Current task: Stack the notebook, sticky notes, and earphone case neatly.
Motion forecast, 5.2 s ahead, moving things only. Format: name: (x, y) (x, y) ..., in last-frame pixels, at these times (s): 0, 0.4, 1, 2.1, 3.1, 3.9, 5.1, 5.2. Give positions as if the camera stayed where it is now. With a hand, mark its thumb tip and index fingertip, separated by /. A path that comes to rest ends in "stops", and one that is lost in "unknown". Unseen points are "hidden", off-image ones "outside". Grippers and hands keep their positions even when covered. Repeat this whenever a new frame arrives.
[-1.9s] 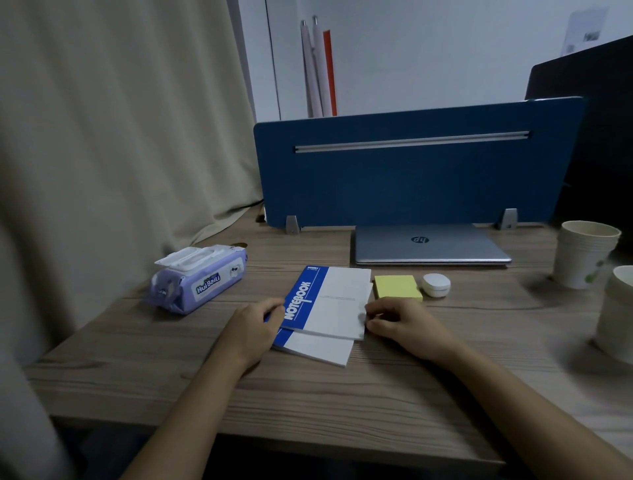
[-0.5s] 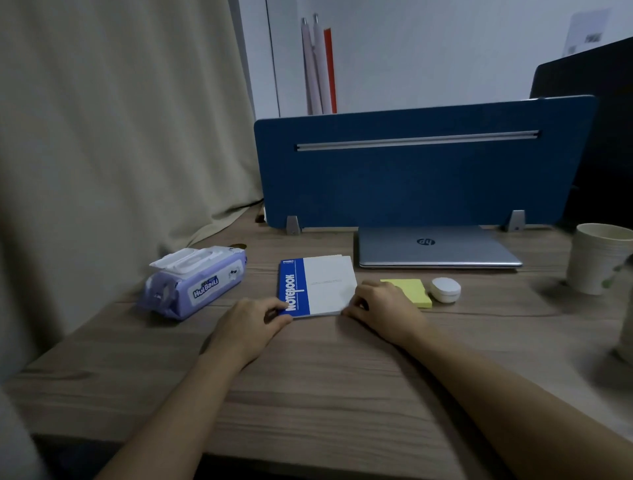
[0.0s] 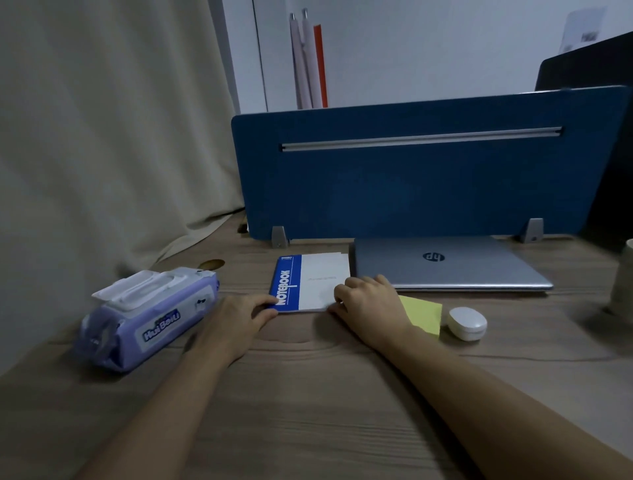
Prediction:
blue and white notebooks: (311, 282) (318, 273) stops
yellow sticky note pad: (421, 315) (421, 315) (421, 315) (421, 315) (385, 323) (305, 323) (324, 262) (323, 262)
white earphone case: (467, 324) (467, 324) (467, 324) (469, 319) (449, 311) (354, 293) (357, 263) (354, 265)
left hand: (275, 309)/(275, 292) (282, 296)/(285, 285) (284, 292)/(284, 285) (415, 357)/(388, 311) (387, 340)/(358, 292) (308, 342)/(290, 292) (312, 272)/(313, 241) (312, 272)/(310, 241)
right hand: (328, 300)/(341, 299) (341, 301)/(351, 304) (347, 290)/(348, 290) (456, 332)/(461, 312) (438, 322)/(444, 305) (345, 305)/(351, 286) (347, 271)/(358, 260) (345, 273)/(354, 261)

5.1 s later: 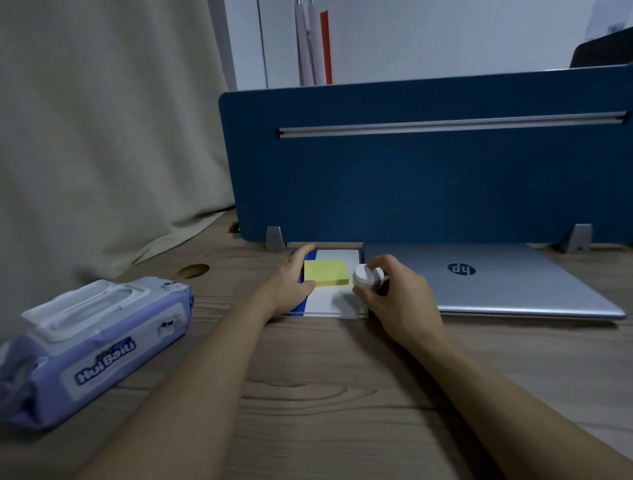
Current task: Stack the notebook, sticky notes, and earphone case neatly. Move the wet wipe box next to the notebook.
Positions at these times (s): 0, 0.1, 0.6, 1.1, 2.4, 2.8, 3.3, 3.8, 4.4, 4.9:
white earphone case: (367, 276) (364, 278) (336, 277) (325, 290) stops
purple wet wipe pack: (97, 346) (97, 346) (97, 346) (97, 346) (108, 334) (125, 331) (133, 330) (144, 314) (177, 335) (223, 320)
left hand: (311, 283)/(313, 246) (311, 283)/(310, 245) (298, 311)/(285, 267) (293, 308)/(290, 269) (61, 373)/outside (10, 312)/(12, 287) (76, 309)/(88, 259) (110, 334)/(125, 298) (154, 402)/(115, 325) (216, 390)/(183, 303)
right hand: (355, 285)/(368, 271) (352, 287)/(364, 273) (330, 285)/(343, 275) (325, 296)/(332, 282) (231, 413)/(230, 353) (166, 361)/(170, 318) (173, 341)/(169, 288) (179, 337)/(178, 292) (240, 374)/(234, 319) (252, 361)/(252, 295)

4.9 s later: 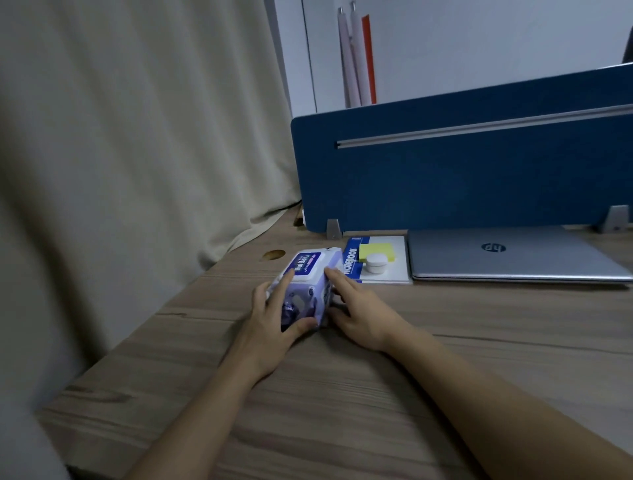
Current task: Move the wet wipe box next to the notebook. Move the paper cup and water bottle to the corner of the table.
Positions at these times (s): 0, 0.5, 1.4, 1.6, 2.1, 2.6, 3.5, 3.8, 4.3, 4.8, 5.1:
purple wet wipe pack: (308, 284) (296, 271) (323, 251) (325, 246) (320, 241) stops
left hand: (313, 320)/(287, 268) (300, 296)/(279, 256) (334, 267)/(315, 236) (335, 263)/(315, 231) (358, 290)/(342, 248) (523, 375)/(490, 308) outside outside outside outside outside
right hand: (332, 307)/(329, 265) (327, 284)/(320, 255) (363, 258)/(366, 257) (362, 259)/(366, 250) (407, 278)/(410, 255) (585, 360)/(580, 327) outside outside outside outside outside

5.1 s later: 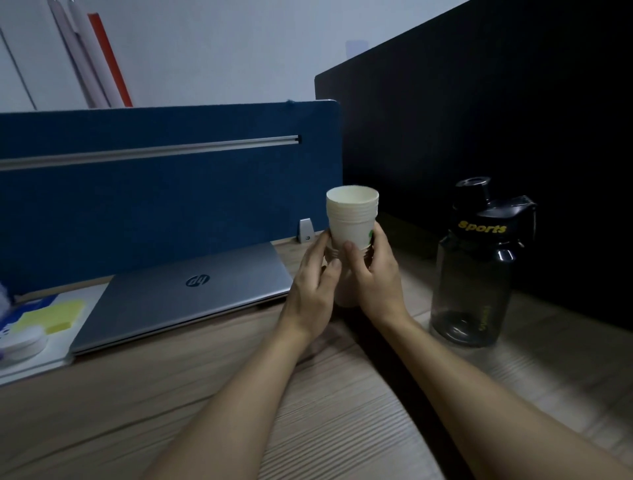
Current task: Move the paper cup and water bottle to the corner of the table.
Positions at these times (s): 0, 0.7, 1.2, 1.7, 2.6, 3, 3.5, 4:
stack of white paper cups: (352, 218) (321, 239) (294, 217) (281, 210) stops
stack of white paper cups: (347, 279) (324, 273) (296, 244) (284, 234) stops
dark translucent sports water bottle: (477, 265) (477, 265) (477, 265) (477, 265) (477, 265) (472, 269) (412, 251) (339, 231)
left hand: (337, 256)/(336, 226) (283, 294)/(282, 265) (268, 287)/(272, 278) (267, 288)/(271, 278) (328, 378)/(329, 337) (396, 389)/(386, 337) (420, 321)/(401, 275) (334, 291)/(325, 257)
right hand: (347, 241)/(364, 216) (317, 294)/(329, 282) (297, 259)/(306, 254) (289, 248)/(298, 248) (400, 329)/(397, 328) (475, 329)/(503, 309) (420, 299)/(432, 277) (345, 272)/(355, 253)

